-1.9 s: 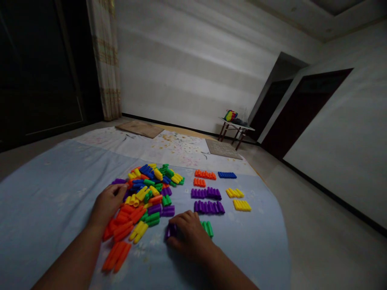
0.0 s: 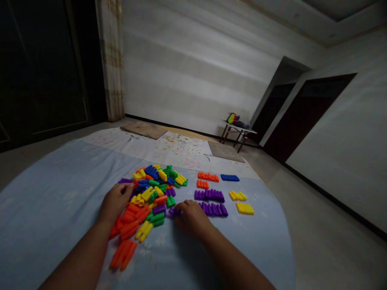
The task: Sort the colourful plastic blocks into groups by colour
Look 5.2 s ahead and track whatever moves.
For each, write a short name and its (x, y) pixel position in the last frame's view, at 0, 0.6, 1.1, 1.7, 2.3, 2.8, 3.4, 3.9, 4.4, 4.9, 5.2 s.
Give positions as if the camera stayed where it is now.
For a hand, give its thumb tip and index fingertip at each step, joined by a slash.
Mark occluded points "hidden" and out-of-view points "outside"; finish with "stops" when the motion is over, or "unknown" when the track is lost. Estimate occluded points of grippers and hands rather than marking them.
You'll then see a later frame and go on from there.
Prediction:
purple plastic block: (172, 213) (180, 214) (186, 206) (202, 192) (201, 193) (201, 193) (201, 193) (201, 193) hidden hidden hidden
purple plastic block: (159, 209) (159, 209) (159, 209) (159, 209) (159, 209) (159, 211) (169, 221) (168, 227) (210, 199) (222, 206) (222, 206)
right hand: (179, 219)/(175, 210) (186, 220)/(174, 209) (187, 213)/(183, 198) (202, 198)/(199, 187) (198, 196)/(193, 189) (166, 221)/(158, 208) (169, 233)/(164, 217) (172, 240)/(167, 219) (217, 210)/(210, 196) (227, 213)/(219, 200) (226, 213)/(219, 199)

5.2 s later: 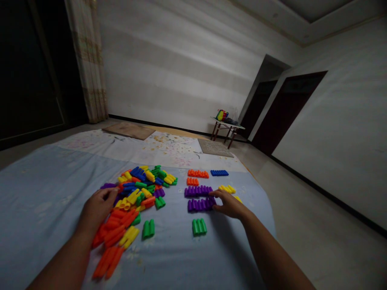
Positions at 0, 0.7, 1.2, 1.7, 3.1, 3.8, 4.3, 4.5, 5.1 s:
orange plastic block: (108, 263) (108, 263) (108, 263) (97, 273) hidden (163, 235) (160, 244) (158, 250) hidden
yellow plastic block: (129, 237) (129, 237) (129, 237) hidden (168, 211) stops
left hand: (118, 189)/(118, 191) (118, 190)/(119, 191) (118, 190)/(119, 192) (103, 188)/(112, 187) (106, 189)/(116, 190) (102, 190)/(111, 192) (109, 188)/(113, 188) (104, 189)/(109, 188) (106, 189)/(110, 190)
right hand: (215, 208)/(209, 195) (217, 206)/(211, 197) (180, 222)/(174, 211) outside/(80, 260) (133, 237)/(126, 224) (165, 246)/(158, 230) (156, 261)/(157, 235) (155, 272)/(155, 239) unknown

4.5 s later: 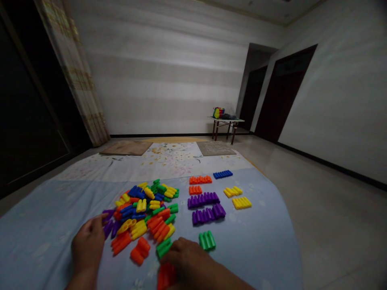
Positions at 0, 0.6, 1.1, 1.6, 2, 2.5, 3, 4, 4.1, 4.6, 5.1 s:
orange plastic block: (166, 275) hidden hidden (164, 279) (165, 275) (165, 268) (194, 195) (200, 177) (199, 177) (195, 179) (193, 180)

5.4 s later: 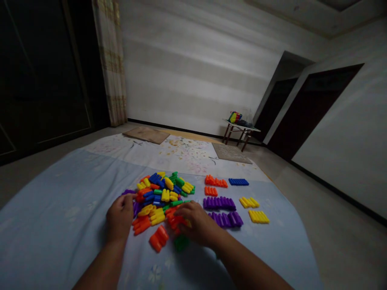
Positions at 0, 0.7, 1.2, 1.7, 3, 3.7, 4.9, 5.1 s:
orange plastic block: (159, 238) (159, 238) (157, 245) (160, 260) (198, 215) (217, 180) stops
right hand: (180, 228)/(173, 216) (173, 230)/(169, 220) (163, 246)/(156, 229) (167, 255)/(161, 253) (204, 225)/(193, 207) (219, 182)/(215, 174) (185, 235)/(178, 224) (182, 238)/(176, 226)

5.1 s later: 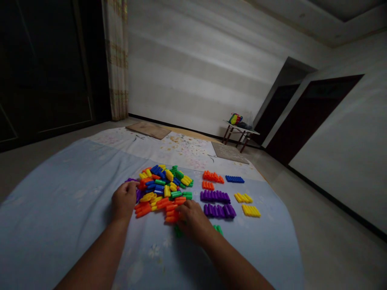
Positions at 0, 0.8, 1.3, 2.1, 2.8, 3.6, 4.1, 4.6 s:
orange plastic block: (172, 217) (160, 234) (158, 238) (221, 178) stops
yellow plastic block: (185, 214) (185, 214) (185, 214) (185, 214) (185, 214) (183, 216) (179, 217) (167, 243)
right hand: (179, 223)/(174, 213) (163, 240)/(153, 230) (159, 248)/(154, 231) (221, 184)/(218, 174) (222, 179)/(220, 173) (189, 222)/(181, 214) (177, 224)/(179, 214) (170, 249)/(168, 229)

